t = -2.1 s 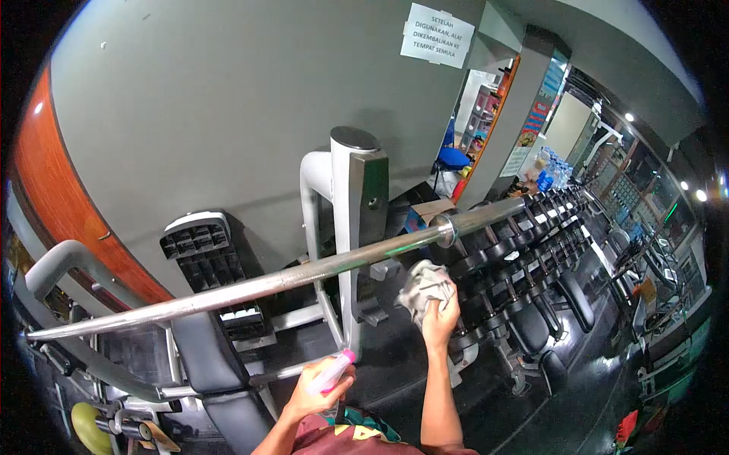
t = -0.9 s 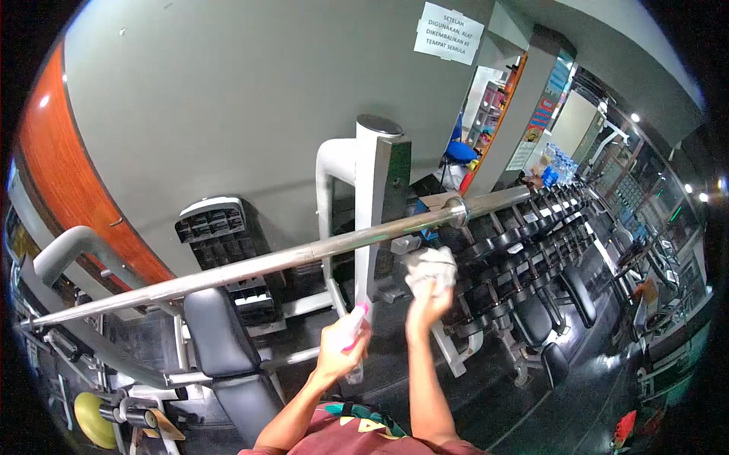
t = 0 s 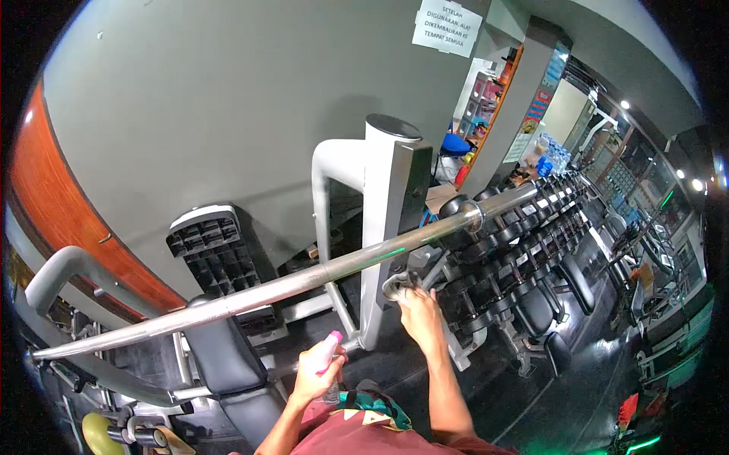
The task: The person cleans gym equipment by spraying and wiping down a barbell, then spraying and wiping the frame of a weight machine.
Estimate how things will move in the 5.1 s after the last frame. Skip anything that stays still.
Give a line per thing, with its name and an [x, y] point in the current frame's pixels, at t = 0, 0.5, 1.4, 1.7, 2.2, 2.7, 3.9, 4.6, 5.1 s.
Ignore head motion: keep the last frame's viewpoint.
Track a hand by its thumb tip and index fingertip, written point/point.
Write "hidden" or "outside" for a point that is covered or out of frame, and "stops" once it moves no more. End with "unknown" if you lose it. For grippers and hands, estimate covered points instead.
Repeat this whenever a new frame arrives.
spray bottle with pink nozzle: [326, 361] [334, 362] [338, 371] [338, 373] [338, 378] [329, 375] [327, 374] [334, 373] [354, 366]
off-white cleaning rag: [400, 288] [405, 293] [415, 279] [387, 314] [395, 305] [397, 300] [425, 318] [390, 308] [434, 226]
left hand: [341, 359]/[343, 353] [349, 361]/[351, 355] [356, 372]/[358, 366] [355, 372]/[358, 364] [354, 377]/[357, 370] [342, 375]/[345, 367] [341, 374]/[343, 364] [348, 376]/[350, 370] [370, 367]/[373, 359]
right hand: [404, 300]/[405, 293] [418, 285]/[410, 278] [419, 284]/[416, 275] [400, 313]/[393, 304] [404, 309]/[403, 292] [402, 309]/[405, 289] [434, 318]/[430, 306] [405, 307]/[402, 292] [448, 239]/[448, 210]

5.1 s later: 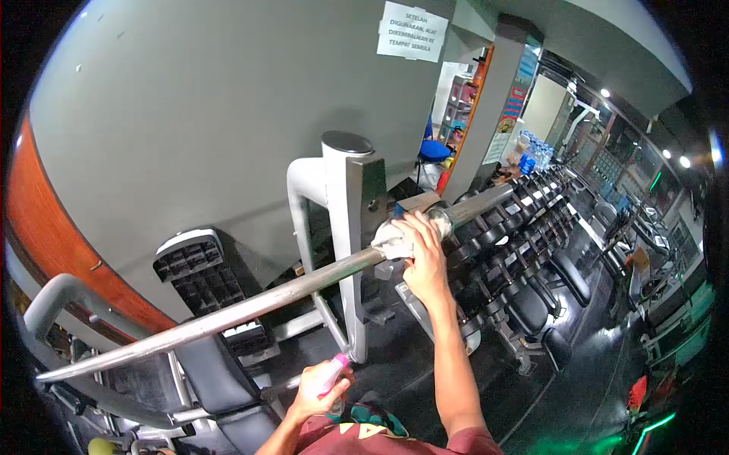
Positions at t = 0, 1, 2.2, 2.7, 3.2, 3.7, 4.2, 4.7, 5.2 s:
spray bottle with pink nozzle: [330, 380] [413, 341] [459, 263] [459, 266] [436, 305] [432, 305] [425, 304] stops
off-white cleaning rag: [398, 238] [448, 214] [528, 261] [522, 220] [507, 192] [501, 183] [490, 176] [500, 188] [490, 187]
left hand: [346, 380]/[349, 373] [429, 337]/[427, 325] [471, 261]/[470, 256] [471, 262]/[471, 259] [447, 303]/[448, 301] [442, 299]/[442, 298] [436, 301]/[438, 299] stops
right hand: [414, 249]/[410, 221] [449, 225]/[455, 204] [536, 262]/[535, 254] [520, 226]/[530, 215] [510, 205]/[511, 187] [511, 192]/[510, 177] [499, 180]/[497, 170] [505, 200]/[510, 181] [497, 198]/[496, 180]

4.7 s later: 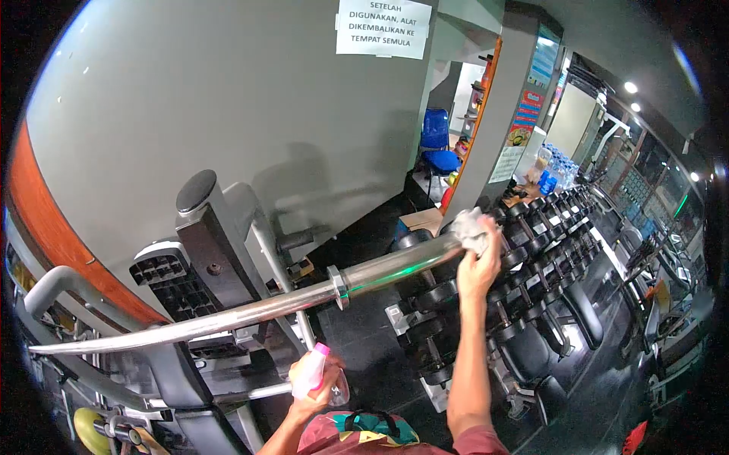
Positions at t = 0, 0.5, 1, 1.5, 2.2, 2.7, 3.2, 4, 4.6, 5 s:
spray bottle with pink nozzle: [316, 374] [314, 378] [312, 384] [310, 379] [317, 379] [318, 380] [328, 378] [326, 392] [326, 391] [335, 384]
off-white cleaning rag: [469, 230] [447, 230] [462, 205] [450, 234] [462, 204] [485, 216] [368, 271] [482, 221] [428, 245] [355, 278]
left hand: [333, 368]/[337, 366] [334, 372]/[337, 370] [331, 378]/[332, 377] [329, 373]/[332, 372] [336, 377]/[338, 376] [338, 379]/[339, 376] [348, 374]/[351, 372] [346, 387]/[348, 387] [348, 383]/[351, 382] [354, 381]/[355, 382]
right hand: [477, 246]/[485, 221] [458, 247]/[456, 221] [470, 209]/[473, 197] [455, 250]/[465, 222] [472, 206]/[473, 194] [487, 226]/[493, 210] [394, 290]/[379, 261] [484, 228]/[490, 211] [443, 261]/[440, 234] [371, 293]/[357, 267]

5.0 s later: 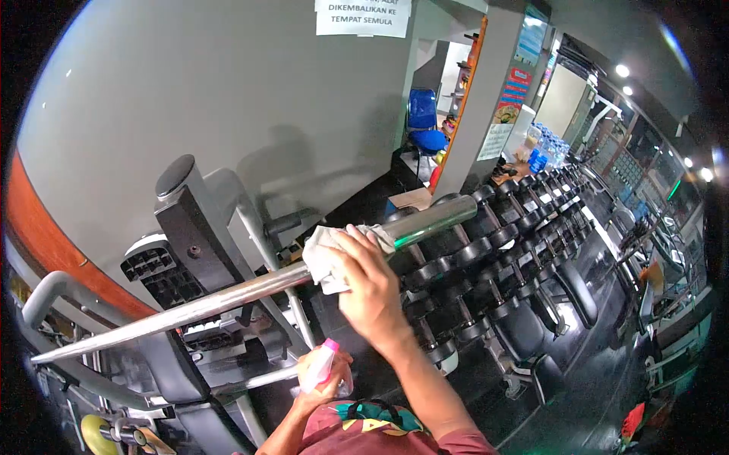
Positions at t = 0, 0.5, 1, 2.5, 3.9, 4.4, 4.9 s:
spray bottle with pink nozzle: [323, 366] [321, 372] [311, 369] [305, 382] [286, 385] [291, 373] [249, 347]
off-white cleaning rag: [336, 255] [377, 210] [446, 191] [462, 236] [449, 264] [405, 156] [329, 130]
left hand: [342, 363]/[344, 363] [341, 368]/[341, 365] [331, 362]/[333, 361] [320, 379]/[324, 377] [301, 376]/[301, 376] [298, 343]/[285, 342] [262, 319]/[253, 317]
right hand: [354, 270]/[338, 243] [395, 216]/[379, 204] [460, 198]/[450, 184] [462, 247]/[473, 225] [457, 273]/[460, 250] [426, 162]/[416, 136] [338, 121]/[320, 105]

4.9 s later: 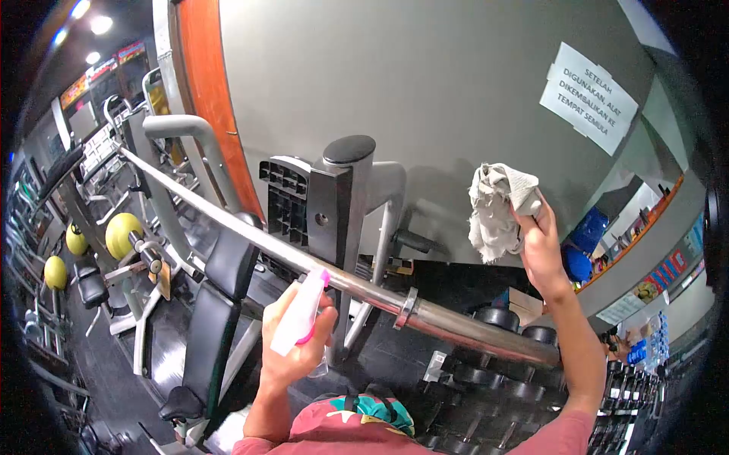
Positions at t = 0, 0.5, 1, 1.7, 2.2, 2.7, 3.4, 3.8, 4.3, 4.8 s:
spray bottle with pink nozzle: [302, 317] [338, 301] [352, 296] [356, 287] [355, 272] [344, 300] [339, 305] [343, 316] [319, 325] [324, 321]
off-white cleaning rag: [501, 210] [485, 175] [465, 172] [471, 174] [458, 170] [354, 246] [354, 190] [392, 242] [366, 190] [361, 243]
left hand: [330, 310]/[325, 303] [368, 288]/[358, 279] [378, 279]/[370, 276] [381, 271]/[373, 272] [375, 255]/[367, 257] [371, 282]/[363, 278] [364, 291]/[361, 288] [369, 305]/[368, 302] [345, 312]/[343, 308] [348, 305]/[344, 304]
right hand: [513, 209]/[508, 182] [493, 172]/[487, 148] [474, 167]/[464, 149] [480, 168]/[473, 151] [463, 169]/[455, 154] [369, 267]/[349, 255] [367, 215]/[351, 188] [409, 249]/[392, 223] [370, 212]/[375, 180] [371, 256]/[356, 255]

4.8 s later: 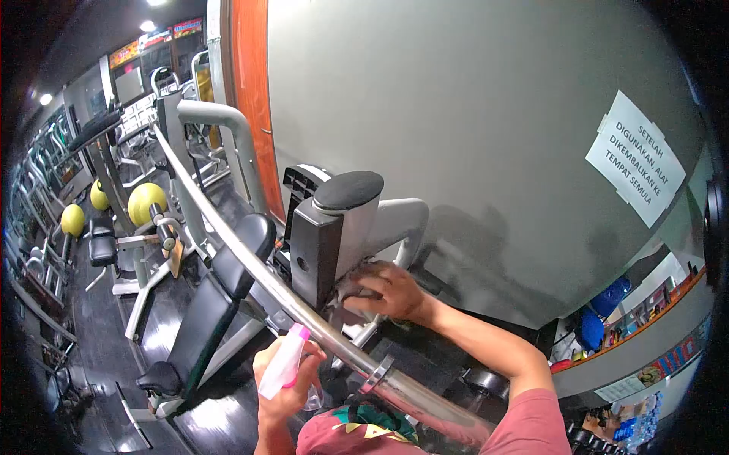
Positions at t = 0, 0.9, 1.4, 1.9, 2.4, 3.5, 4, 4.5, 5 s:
spray bottle with pink nozzle: [287, 365] [332, 286] [372, 289] [372, 285] [373, 284] [378, 288] [362, 289] [372, 295] [368, 299]
off-white cleaning rag: [355, 286] [392, 211] [399, 195] [425, 203] [437, 219] [459, 242] [383, 217] [431, 209] [411, 221]
left hand: [316, 356]/[313, 353] [376, 283]/[374, 260] [402, 288]/[398, 281] [399, 290]/[392, 287] [394, 293]/[384, 288] [397, 298]/[387, 291] [385, 295]/[382, 290] [395, 300]/[391, 295] [390, 299]/[384, 290]
right hand: [364, 300]/[346, 298] [404, 222]/[390, 196] [420, 209]/[400, 188] [435, 214]/[429, 197] [434, 228]/[435, 217] [462, 247]/[464, 243] [385, 238]/[386, 201] [435, 218]/[437, 207] [404, 229]/[413, 212]

